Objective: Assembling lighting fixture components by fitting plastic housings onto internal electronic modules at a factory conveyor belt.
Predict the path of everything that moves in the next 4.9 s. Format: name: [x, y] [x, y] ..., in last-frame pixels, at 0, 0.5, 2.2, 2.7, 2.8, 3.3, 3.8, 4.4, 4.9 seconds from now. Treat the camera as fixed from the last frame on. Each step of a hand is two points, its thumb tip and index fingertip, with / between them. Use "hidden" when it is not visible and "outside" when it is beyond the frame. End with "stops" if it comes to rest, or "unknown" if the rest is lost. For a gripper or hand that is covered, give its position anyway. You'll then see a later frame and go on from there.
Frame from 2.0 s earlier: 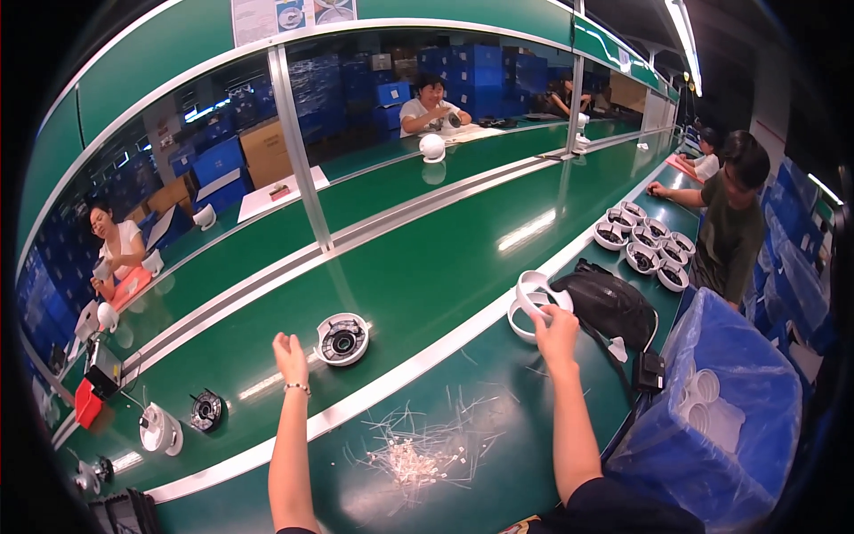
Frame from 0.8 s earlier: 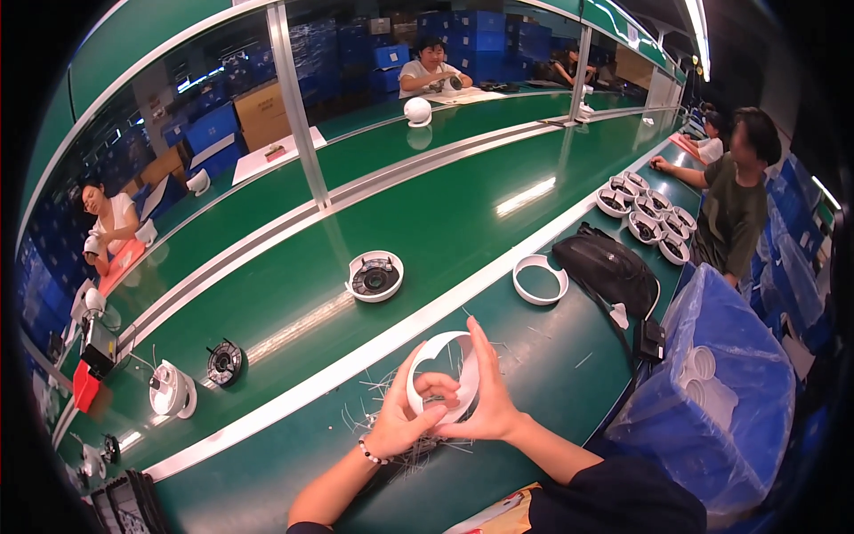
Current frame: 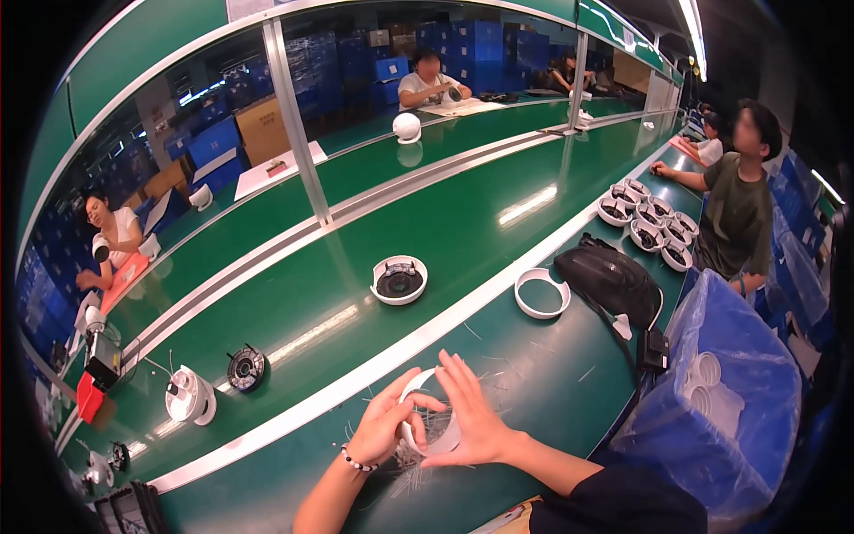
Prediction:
white plastic housing ring: [430, 413] [432, 421] [380, 377] [374, 387] [372, 391] [375, 386] [370, 398] [359, 389] [388, 391]
black round electronic module: [247, 368] [257, 364] [372, 387] [370, 396] [367, 400] [368, 394] [366, 404] [343, 386] [379, 391]
left hand: [410, 398]/[416, 369] [254, 344]/[240, 325] [337, 364]/[381, 351] [333, 373]/[369, 348] [330, 373]/[371, 351] [339, 367]/[376, 351] [320, 369]/[386, 354] [335, 394]/[371, 362] [356, 373]/[395, 371]
right hand: [425, 459]/[442, 366] [426, 462]/[437, 370] [385, 423]/[403, 330] [384, 430]/[393, 337] [384, 432]/[390, 341] [386, 429]/[391, 338] [387, 440]/[382, 350] [370, 439]/[390, 358] [420, 429]/[407, 423]

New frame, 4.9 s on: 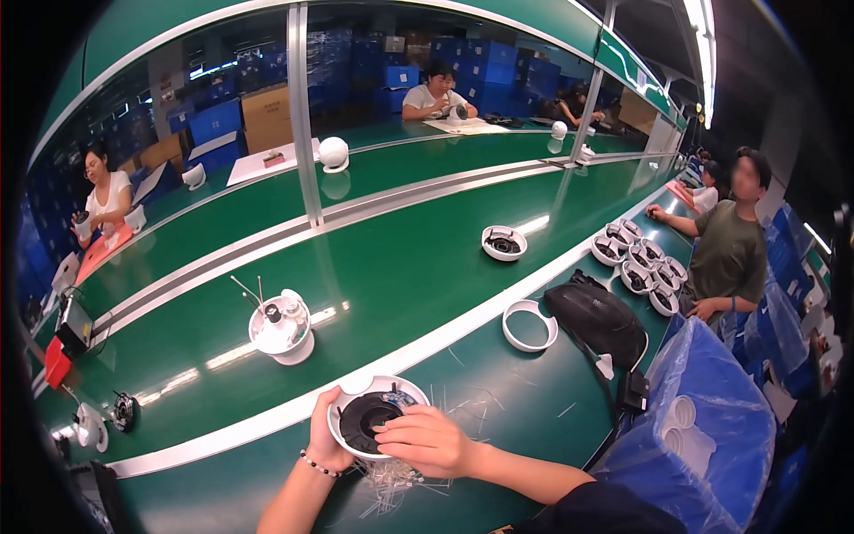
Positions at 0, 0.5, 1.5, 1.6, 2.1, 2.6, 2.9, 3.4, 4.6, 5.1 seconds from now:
white plastic housing ring: [376, 417] [378, 418] [246, 351] [248, 351] [272, 343] stops
black round electronic module: [372, 419] [376, 420] [246, 353] [248, 353] [272, 343] stops
white plastic housing ring: [530, 326] [530, 326] [530, 326] [530, 326] [529, 325] [522, 322] [397, 417] [378, 436] [391, 462] [409, 465]
left hand: [333, 385]/[374, 387] [338, 394]/[355, 394] [220, 362]/[224, 362] [222, 362]/[227, 363] [228, 368]/[216, 369] [246, 363]/[236, 347] [360, 407]/[349, 368] [380, 413]/[381, 386] [352, 423]/[359, 399] [318, 385]/[334, 382]
right hand: [397, 451]/[385, 444] [401, 458]/[386, 450] [523, 362]/[527, 343] [525, 362]/[529, 344] [534, 361]/[531, 343] [523, 358]/[522, 349] [435, 450]/[424, 445] [411, 492]/[440, 407] [404, 481]/[418, 399] [410, 490]/[417, 409]

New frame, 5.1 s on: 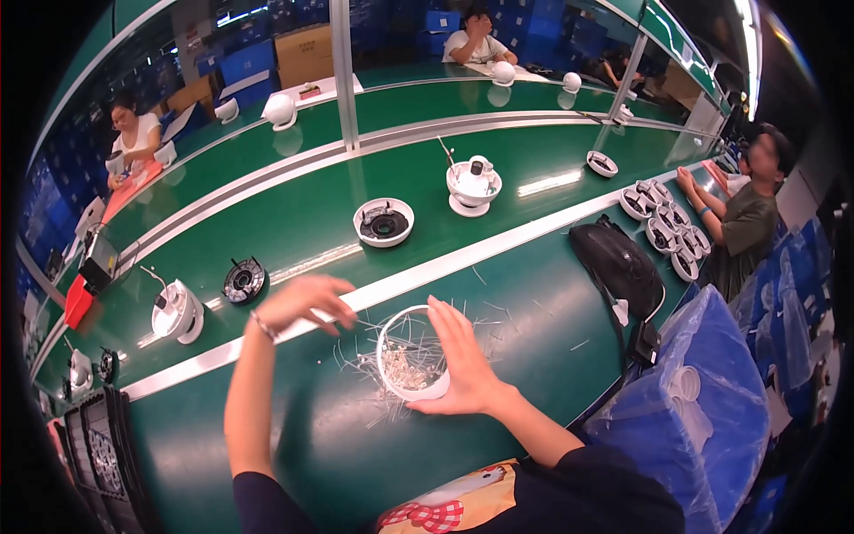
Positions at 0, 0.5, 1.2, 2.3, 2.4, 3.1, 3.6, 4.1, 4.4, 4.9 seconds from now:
white plastic housing ring: [415, 354] [443, 361] [392, 261] [359, 308] [358, 302] [388, 316] [389, 335] [392, 278] [362, 236] [372, 222]
black round electronic module: [244, 280] [260, 278] [367, 272] [352, 312] [354, 306] [386, 321] [389, 338] [391, 281] [362, 237] [370, 224]
left hand: [337, 291]/[352, 292] [252, 272]/[235, 256] [361, 310]/[363, 256] [310, 289]/[354, 268] [310, 288]/[348, 269] [349, 295]/[378, 294] [358, 288]/[393, 304] [352, 254]/[375, 261] [329, 221]/[338, 229] [337, 108]/[354, 51]
right hand: [414, 403]/[430, 311] [436, 407]/[472, 316] [371, 302]/[423, 223] [346, 358]/[391, 262] [352, 354]/[397, 257] [394, 360]/[386, 343] [417, 364]/[404, 359] [505, 379]/[511, 346] [657, 407]/[681, 386] [695, 394]/[710, 372]

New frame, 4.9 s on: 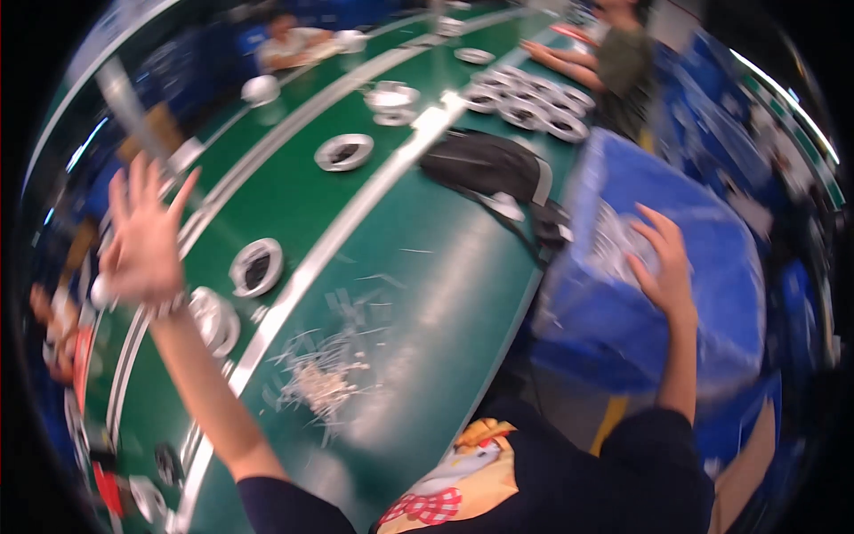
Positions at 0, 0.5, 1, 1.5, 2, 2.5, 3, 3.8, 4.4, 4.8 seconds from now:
stack of white housing rings: hidden [631, 308] [625, 321] [643, 313] [661, 304] [538, 60] [418, 178] [426, 184] [422, 181] [418, 177]
left hand: [115, 241]/[124, 167] [440, 418]/[437, 378] [429, 416]/[423, 391] [440, 418]/[435, 396] [440, 413]/[437, 388] [435, 423]/[432, 401] stops
right hand: [634, 256]/[638, 226] [653, 316]/[651, 308] [625, 342]/[624, 339] [626, 324]/[624, 318] [639, 323]/[640, 319] [569, 87]/[538, 42] [436, 173]/[427, 169] [437, 187]/[453, 159] [415, 205]/[404, 184] [420, 197]/[395, 175]

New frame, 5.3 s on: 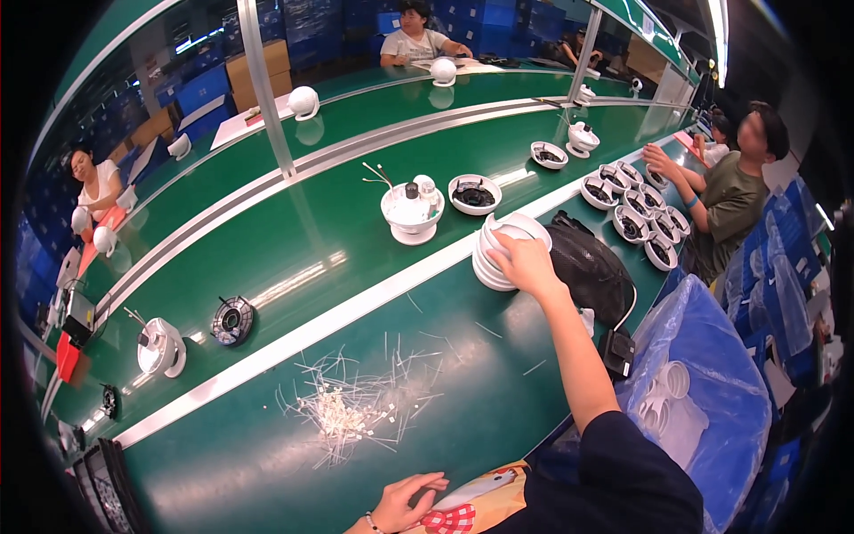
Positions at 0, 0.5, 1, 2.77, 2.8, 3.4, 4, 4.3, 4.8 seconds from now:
black round electronic module: [232, 320] [232, 320] [257, 303] hidden hidden [195, 471] stops
stack of white housing rings: [654, 414] [654, 414] [654, 414] [644, 426] [644, 428] [734, 361] [552, 321] [552, 312] [559, 305]
left hand: [433, 492]/[441, 472] [432, 494]/[442, 476] [272, 320]/[254, 290] [355, 438]/[361, 414] [355, 440]/[363, 416] [418, 427]/[436, 409] [371, 448]/[377, 430] [373, 453]/[376, 433] [378, 442]/[383, 423]
right hand: [490, 254]/[497, 236] [487, 266]/[494, 259] [520, 337]/[533, 308] [620, 443]/[629, 436] [619, 444]/[626, 436] [734, 388]/[763, 367] [571, 329]/[567, 316] [560, 327]/[589, 318] [540, 369]/[602, 330]

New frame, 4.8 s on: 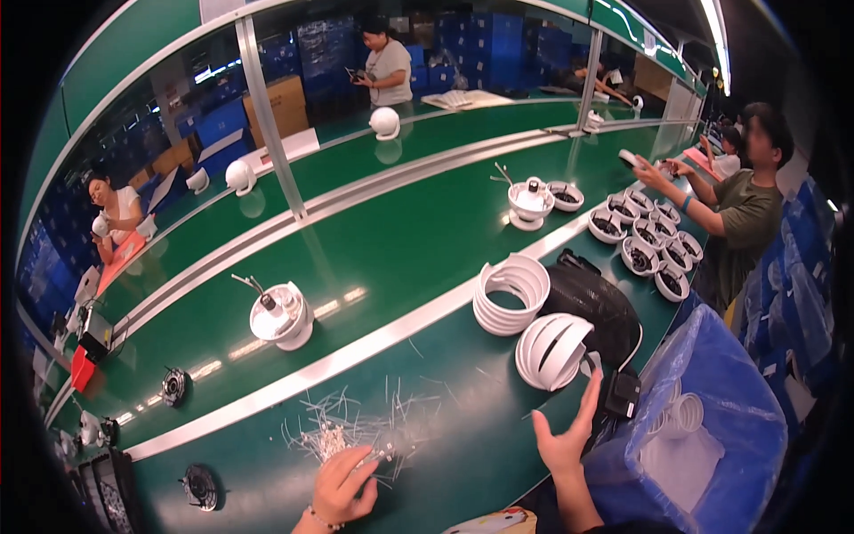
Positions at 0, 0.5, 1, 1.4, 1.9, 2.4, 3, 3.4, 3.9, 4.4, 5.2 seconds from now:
stack of white housing rings: [555, 351] [551, 347] [565, 355] [565, 355] [552, 351] [535, 327] [547, 334] [555, 335] [564, 339] [556, 348] [556, 348]
stack of white housing rings: [686, 413] [686, 413] [686, 413] [685, 410] [682, 411] [677, 410] [675, 409] [680, 407] [710, 408] [783, 371] [526, 428]
black round electronic module: [173, 387] [173, 387] [173, 387] [173, 387] [173, 387] [173, 387] [173, 387] [173, 387] [173, 387] [173, 387] [165, 469]
left hand: [371, 480]/[375, 463] [402, 468]/[418, 457] [398, 456]/[415, 442] [414, 454]/[437, 443] [557, 375]/[552, 367] [523, 358]/[527, 357] [535, 363]/[534, 356] [541, 375]/[544, 362] [556, 386]/[559, 364] [383, 283]/[364, 260] [175, 473]/[163, 467]
right hand: [535, 414]/[599, 374] [526, 377]/[529, 366] [620, 466]/[636, 444] [686, 429]/[692, 413] [657, 430]/[665, 415] [655, 429]/[662, 417] [650, 434]/[659, 417] [655, 429]/[662, 414] [705, 404]/[715, 389] [743, 353]/[742, 338] [563, 425]/[543, 430]

